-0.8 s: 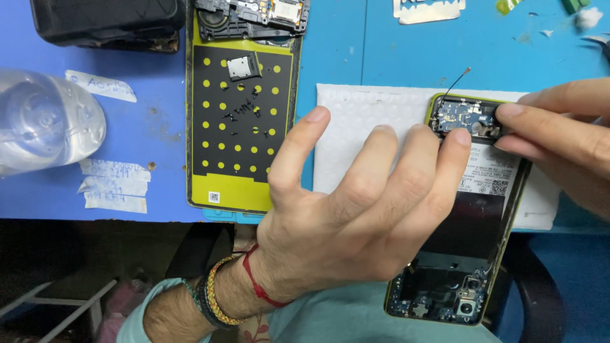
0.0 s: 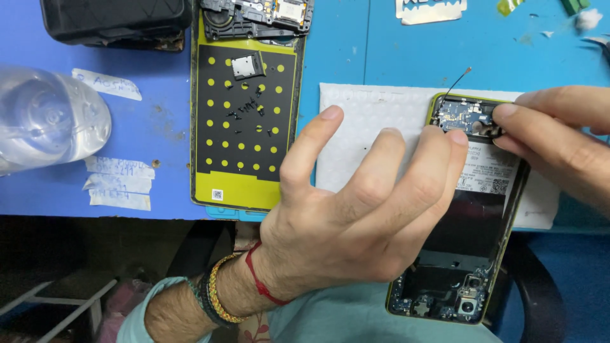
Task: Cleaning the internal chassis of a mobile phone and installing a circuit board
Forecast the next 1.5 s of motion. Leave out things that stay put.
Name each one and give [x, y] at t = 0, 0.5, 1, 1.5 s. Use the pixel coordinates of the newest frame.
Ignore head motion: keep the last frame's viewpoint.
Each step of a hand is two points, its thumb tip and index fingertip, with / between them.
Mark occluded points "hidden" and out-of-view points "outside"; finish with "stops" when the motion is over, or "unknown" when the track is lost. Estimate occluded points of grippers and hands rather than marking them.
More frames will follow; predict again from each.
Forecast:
left hand: [440, 188]/[452, 134] [441, 188]/[455, 135] [436, 151]/[446, 121] [433, 144]/[447, 117]
right hand: [515, 151]/[503, 112] [521, 159]/[502, 111] [524, 161]/[499, 110] [527, 162]/[500, 107]

